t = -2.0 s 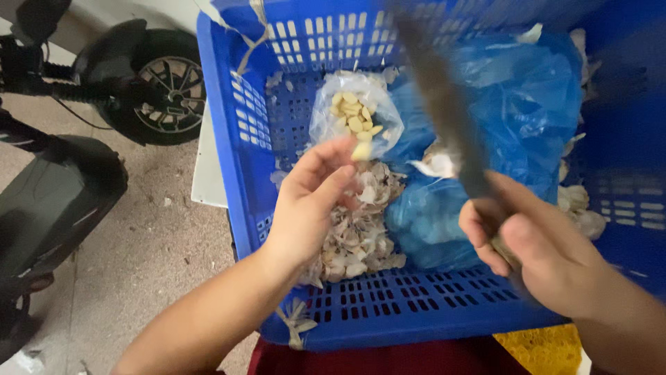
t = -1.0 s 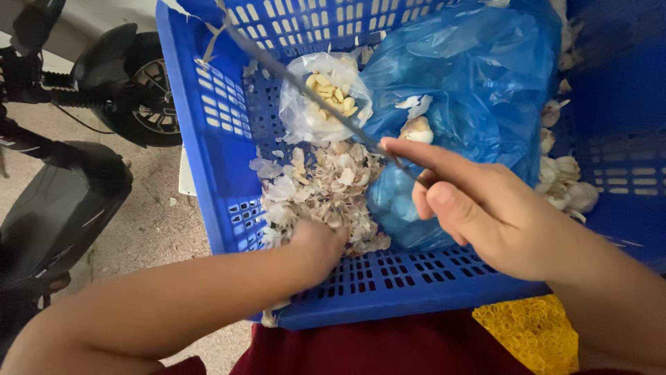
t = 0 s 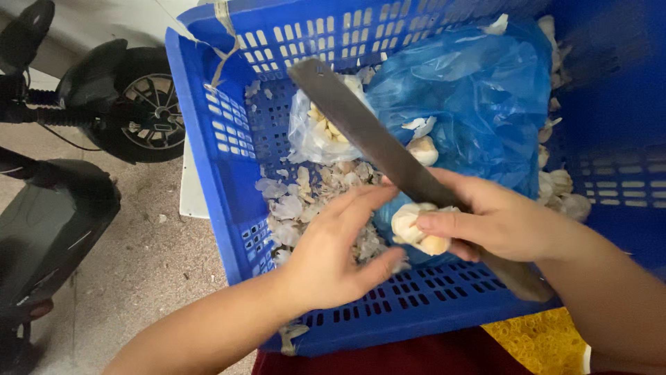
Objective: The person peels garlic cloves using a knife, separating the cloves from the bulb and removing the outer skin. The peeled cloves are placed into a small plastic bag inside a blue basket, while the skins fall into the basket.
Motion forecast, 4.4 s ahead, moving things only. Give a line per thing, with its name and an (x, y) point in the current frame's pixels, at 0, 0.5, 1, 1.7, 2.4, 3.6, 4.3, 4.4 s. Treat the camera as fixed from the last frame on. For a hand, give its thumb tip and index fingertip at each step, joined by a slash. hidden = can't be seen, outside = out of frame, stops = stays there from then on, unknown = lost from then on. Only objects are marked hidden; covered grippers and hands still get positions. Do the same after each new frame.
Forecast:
large dark cleaver knife: (401, 169) (400, 155) (407, 149) (469, 125) (409, 147) (447, 150) (403, 150) (418, 138)
partial white garlic bulb: (419, 227) (398, 204) (408, 232) (413, 197) (402, 233) (399, 219) (394, 216) (394, 210)
left hand: (393, 251)/(389, 203) (380, 224)/(374, 223) (370, 243)/(368, 244) (373, 229)/(378, 194) (394, 257)/(390, 211) (380, 216)/(397, 191) (387, 234)/(361, 236) (390, 235)/(356, 232)
right hand: (427, 216)/(395, 182) (414, 190)/(382, 166) (414, 221)/(404, 157) (428, 202)/(432, 118) (409, 230)/(414, 144) (404, 240)/(402, 185) (400, 234)/(400, 179) (408, 225)/(404, 180)

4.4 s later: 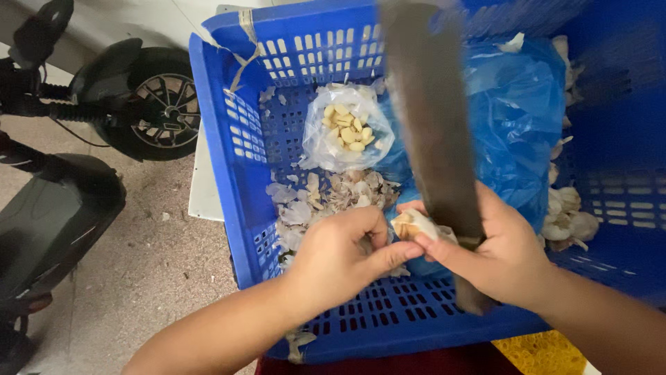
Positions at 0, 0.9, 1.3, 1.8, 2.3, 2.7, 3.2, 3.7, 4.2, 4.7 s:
large dark cleaver knife: (442, 156) (389, 175) (422, 177) (379, 206) (375, 248) (449, 165) (369, 244) (414, 194) (377, 242) (369, 236)
partial white garlic bulb: (416, 226) (388, 241) hidden hidden hidden (363, 257) (359, 259) (356, 262) (351, 256) hidden
small slender garlic clove: hidden (380, 201) (399, 228) (390, 232) (379, 225) (370, 218) (367, 212) (364, 205) (360, 196) (374, 207)
left hand: (412, 251)/(377, 246) (373, 197)/(406, 213) (398, 241)/(409, 231) (393, 238)/(393, 218) (376, 248)/(384, 231) (374, 232)/(378, 210) (373, 249)/(381, 246) (355, 214)/(351, 184) (351, 205)/(347, 167) (384, 240)/(389, 224)
right hand: (429, 241)/(426, 197) (413, 259)/(401, 209) (476, 225)/(432, 198) (446, 256)/(414, 202) (443, 292)/(403, 220) (480, 241)/(432, 193) (442, 295)/(406, 220) (473, 257)/(422, 209) (446, 281)/(414, 219) (437, 290)/(411, 211)

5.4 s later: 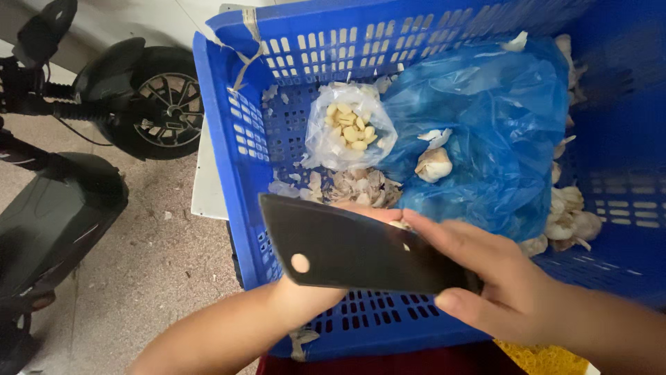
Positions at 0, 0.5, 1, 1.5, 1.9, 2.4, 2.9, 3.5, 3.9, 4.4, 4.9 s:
large dark cleaver knife: (375, 253) (372, 245) (387, 227) (374, 243) (376, 233) (451, 187) (379, 221) (452, 173) (442, 170) (393, 220) (373, 232)
partial white garlic bulb: hidden hidden hidden (361, 273) (360, 268) (353, 267) (359, 265) (356, 267) (340, 204) (354, 187) (388, 217)
small slender garlic clove: (396, 224) (391, 223) (390, 226) (388, 220) (386, 221) (388, 215) (392, 207) (385, 215) hidden hidden hidden
left hand: (381, 250)/(389, 221) (380, 248)/(382, 220) (384, 242)/(386, 228) (366, 231)/(372, 212) (378, 235)/(379, 216) (374, 222)/(389, 190) (373, 222)/(391, 196) (379, 229)/(395, 194) (334, 168)/(327, 137) (354, 192)/(366, 172) (384, 233)/(385, 218)
right hand: (446, 296)/(418, 216) (441, 291)/(407, 212) (455, 273)/(411, 237) (448, 290)/(408, 218) (454, 285)/(411, 223) (496, 261)/(441, 218) (445, 271)/(409, 212) (498, 235)/(443, 231) (498, 235)/(442, 202) (468, 251)/(423, 208) (435, 281)/(412, 206)

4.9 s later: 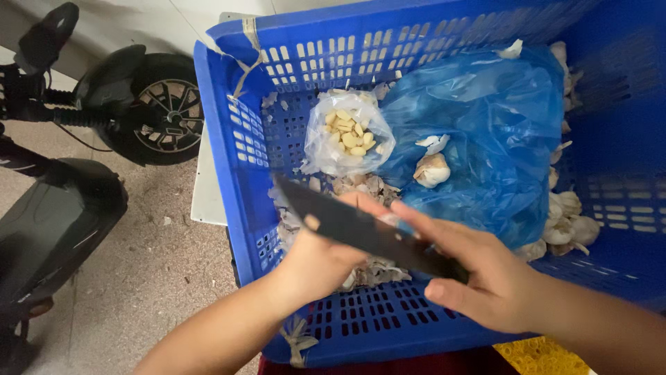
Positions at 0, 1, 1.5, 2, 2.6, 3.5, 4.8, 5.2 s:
large dark cleaver knife: (373, 235) (356, 284) (418, 206) (410, 197) (396, 266) (397, 253) (450, 188) (382, 223)
partial white garlic bulb: (387, 221) (388, 238) (404, 253) (392, 229) (375, 203) (387, 216) (384, 218) (399, 208)
left hand: (384, 236)/(384, 221) (390, 259)/(396, 233) (407, 270)/(412, 233) (393, 251)/(399, 217) (366, 214)/(375, 181) (375, 240)/(394, 195) (377, 232)/(381, 204) (384, 246)/(385, 225)
right hand: (434, 285)/(411, 210) (405, 313)/(401, 220) (468, 268)/(421, 239) (477, 261)/(429, 224) (460, 301)/(432, 205) (464, 290)/(431, 211) (499, 259)/(455, 231) (451, 275)/(419, 209)

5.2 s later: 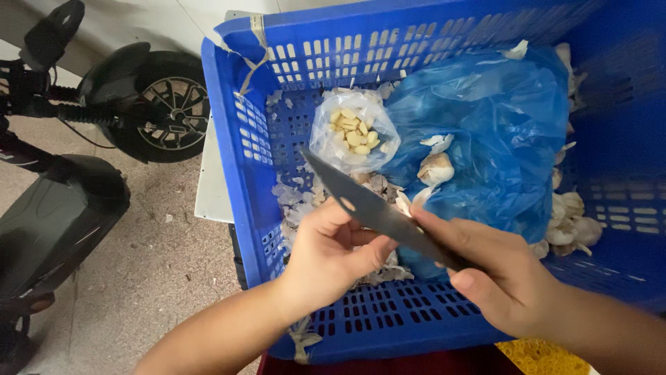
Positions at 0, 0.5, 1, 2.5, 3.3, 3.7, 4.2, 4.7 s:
large dark cleaver knife: (387, 221) (502, 170) (439, 180) (434, 175) (399, 208) (384, 265) (437, 214) (430, 194)
partial white garlic bulb: (404, 205) (447, 199) (402, 200) (404, 235) (382, 215) (390, 234) (395, 216) (405, 232)
left hand: (388, 244)/(390, 223) (358, 183)/(363, 163) (394, 241)/(399, 188) (395, 249)/(414, 215) (374, 226)/(388, 196) (382, 239)/(392, 221) (388, 231)/(394, 204) (392, 237)/(392, 220)
right hand: (456, 272)/(424, 207) (529, 247)/(462, 227) (480, 195)/(433, 239) (485, 251)/(445, 204) (473, 262)/(430, 217) (466, 299)/(410, 233) (486, 260)/(437, 198) (496, 238)/(444, 264)

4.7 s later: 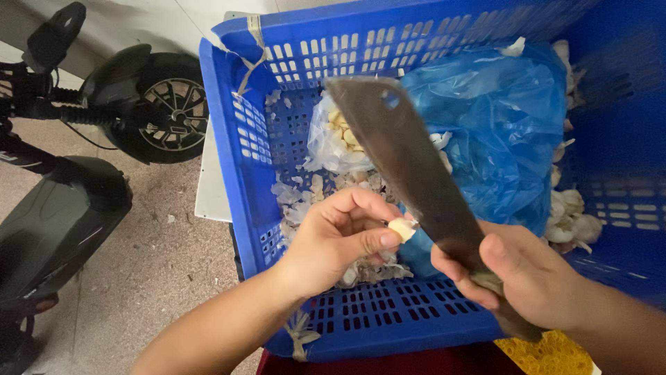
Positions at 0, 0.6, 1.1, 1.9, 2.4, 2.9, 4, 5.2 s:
large dark cleaver knife: (427, 193) (424, 226) (417, 184) (376, 219) (424, 166) (402, 181) (409, 193) (401, 180)
partial white garlic bulb: (401, 230) (405, 216) (406, 212) (387, 210) (378, 199) (356, 175) hidden hidden
left hand: (388, 236)/(388, 218) (403, 231)/(397, 213) (391, 225)/(402, 198) (391, 234)/(398, 216) (368, 209)/(382, 181) (356, 194)/(356, 167) (374, 250)/(372, 241) (399, 243)/(410, 213)
right hand: (492, 236)/(441, 262) (457, 260)/(420, 202) (467, 238)/(421, 231) (438, 273)/(410, 212) (480, 239)/(448, 183) (459, 244)/(440, 190) (450, 238)/(436, 178) (449, 242)/(434, 186)

